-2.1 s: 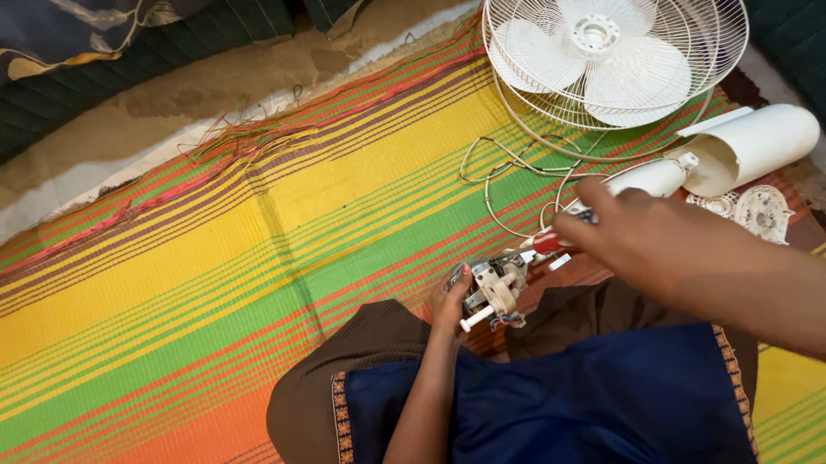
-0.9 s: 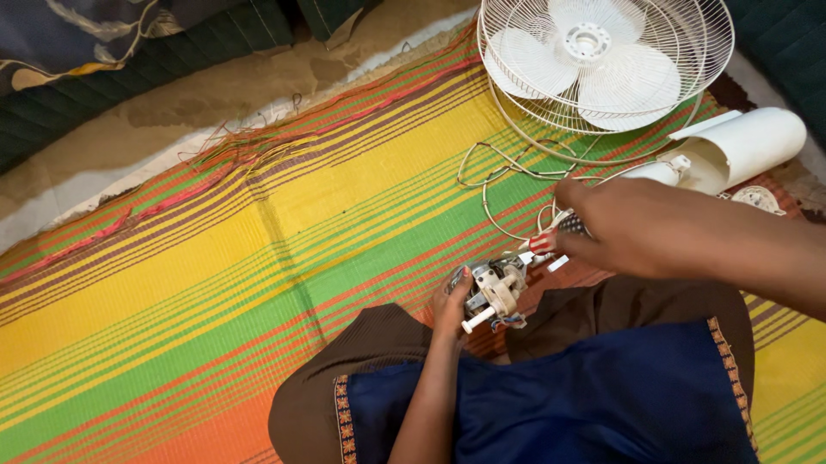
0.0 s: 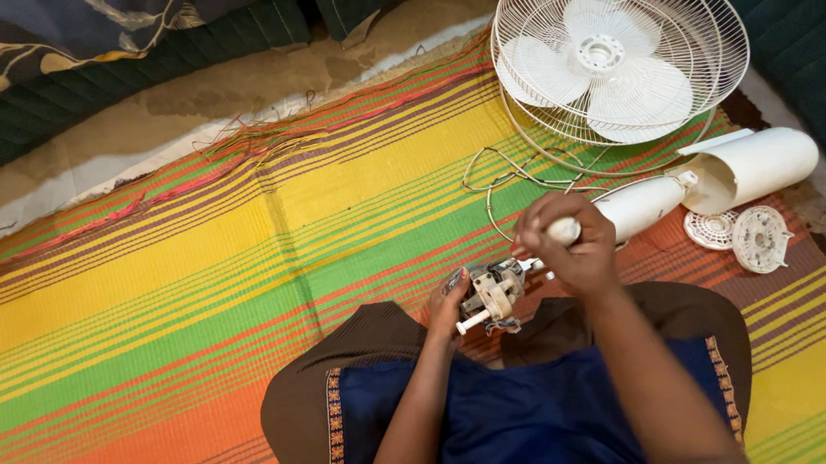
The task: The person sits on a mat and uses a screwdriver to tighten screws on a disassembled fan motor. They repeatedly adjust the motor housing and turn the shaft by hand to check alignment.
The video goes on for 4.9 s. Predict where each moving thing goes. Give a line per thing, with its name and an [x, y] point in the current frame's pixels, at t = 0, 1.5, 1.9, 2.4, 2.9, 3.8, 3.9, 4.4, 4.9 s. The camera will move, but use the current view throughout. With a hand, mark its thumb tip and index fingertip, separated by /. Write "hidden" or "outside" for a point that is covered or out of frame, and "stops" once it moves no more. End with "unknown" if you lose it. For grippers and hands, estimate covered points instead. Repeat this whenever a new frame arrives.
screwdriver with stars-and-stripes handle: [538, 242] [542, 233] [531, 245] [532, 248] [526, 261] [539, 250] [540, 249] [540, 252] [558, 255]
right hand: [523, 235]/[537, 223] [525, 222]/[575, 200] [543, 261]/[536, 221] [549, 270]/[547, 210] [555, 269]/[569, 257] [547, 249]/[583, 244] [551, 247]/[590, 241] [600, 257]/[570, 235] [599, 279]/[576, 216]

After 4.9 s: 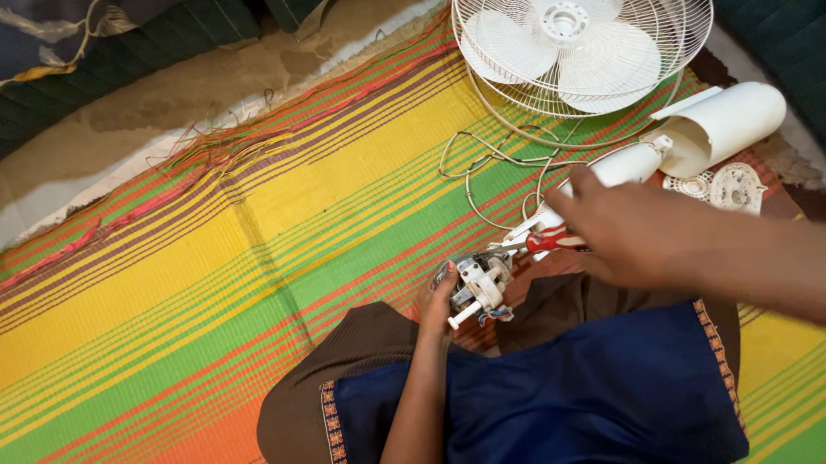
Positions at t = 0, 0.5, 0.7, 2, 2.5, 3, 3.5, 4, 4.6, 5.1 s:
screwdriver with stars-and-stripes handle: [543, 240] [511, 241] [517, 233] [507, 250] [511, 246] [515, 241] [519, 236] [512, 237] [504, 255] [508, 236]
right hand: [587, 260]/[557, 197] [550, 235]/[547, 219] [524, 234]/[559, 210] [552, 261]/[515, 229] [508, 233]/[493, 208] [512, 250]/[540, 230] [536, 264]/[506, 240] [519, 223]/[545, 194] [510, 278]/[533, 244] [559, 253]/[495, 230]

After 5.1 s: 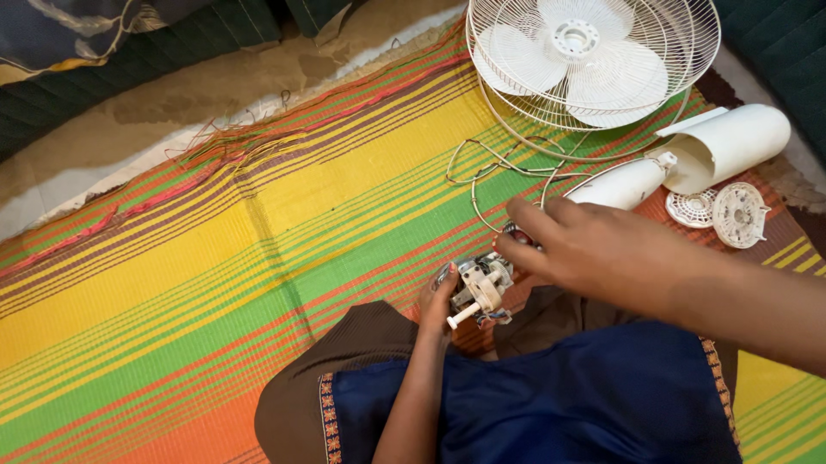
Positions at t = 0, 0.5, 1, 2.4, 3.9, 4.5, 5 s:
screwdriver with stars-and-stripes handle: [511, 236] [519, 237] [522, 235] [525, 240] [537, 237] [531, 256] [540, 254]
right hand: [559, 254]/[499, 229] [541, 258]/[547, 196] [528, 232]/[565, 206] [514, 237]/[538, 215] [537, 250]/[556, 212] [548, 264]/[551, 226] [563, 268]/[559, 208]

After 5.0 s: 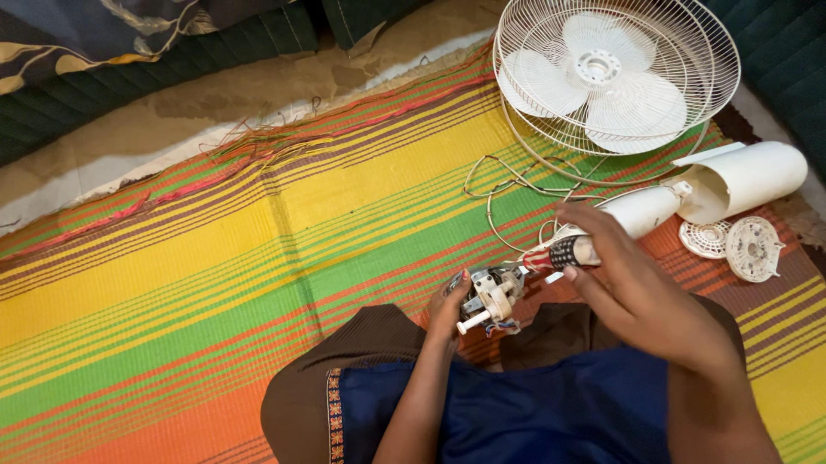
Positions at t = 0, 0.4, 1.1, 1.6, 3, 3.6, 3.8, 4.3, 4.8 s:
screwdriver with stars-and-stripes handle: [547, 258] [551, 248] [542, 241] [539, 256] [535, 261] [541, 244] [536, 241] stops
right hand: [568, 272]/[567, 216] [559, 228]/[589, 221] [541, 239]/[561, 215] [549, 272]/[543, 231] [554, 278]/[542, 249] [554, 260]/[533, 223] [531, 250]/[536, 217] [513, 248]/[542, 195] [515, 244]/[541, 215]

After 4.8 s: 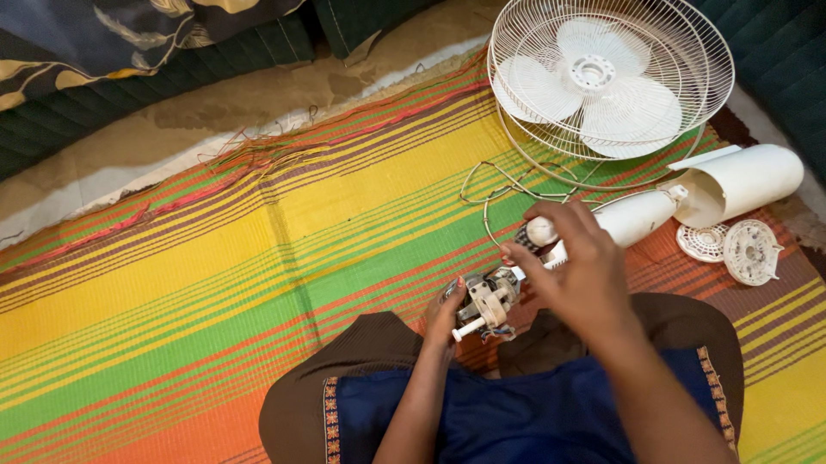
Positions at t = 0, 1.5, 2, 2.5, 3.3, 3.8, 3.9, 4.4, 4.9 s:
fan motor assembly on white stem: [488, 300] [487, 303] [485, 301] [485, 302] [479, 302] [471, 302] [474, 305] [469, 326] [474, 312]
screwdriver with stars-and-stripes handle: [525, 240] [516, 250] [519, 248] [520, 246] [537, 301] [544, 323] [527, 333] stops
left hand: [460, 281]/[467, 278] [459, 281]/[464, 280] [457, 281]/[462, 281] [457, 281]/[465, 281] [451, 279]/[462, 280] [445, 280]/[461, 283] [446, 282]/[461, 283] [446, 301]/[451, 298] [448, 289]/[463, 290]
right hand: [507, 246]/[532, 216] [520, 266]/[523, 214] [505, 237]/[538, 234] [505, 254]/[529, 219] [550, 333]/[536, 313] [521, 330]/[516, 324] [548, 263]/[545, 257] [565, 211]/[561, 209] [562, 215]/[558, 213]

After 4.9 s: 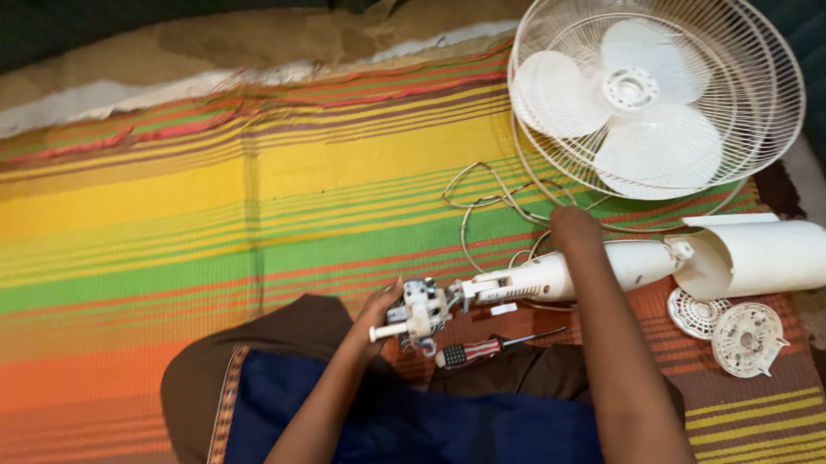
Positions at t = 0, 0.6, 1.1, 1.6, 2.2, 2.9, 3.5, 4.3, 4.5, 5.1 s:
fan motor assembly on white stem: [421, 311] [431, 311] [416, 287] [418, 300] [419, 309] [414, 313] stops
left hand: [400, 281]/[420, 284] [406, 280]/[424, 283] [389, 260]/[417, 260] [392, 271]/[416, 273] [394, 278]/[411, 279] [392, 282]/[406, 278] [393, 282]/[407, 276] [393, 283]/[408, 277] [391, 284]/[409, 277] [379, 301]/[395, 264]
right hand: [562, 231]/[560, 226] [559, 224]/[564, 213] [483, 332]/[485, 320] [448, 324]/[453, 315] [446, 326]/[450, 318] [468, 314]/[462, 308] [421, 348]/[446, 301] [415, 348]/[442, 311] [413, 348]/[439, 320] [411, 349]/[441, 312]

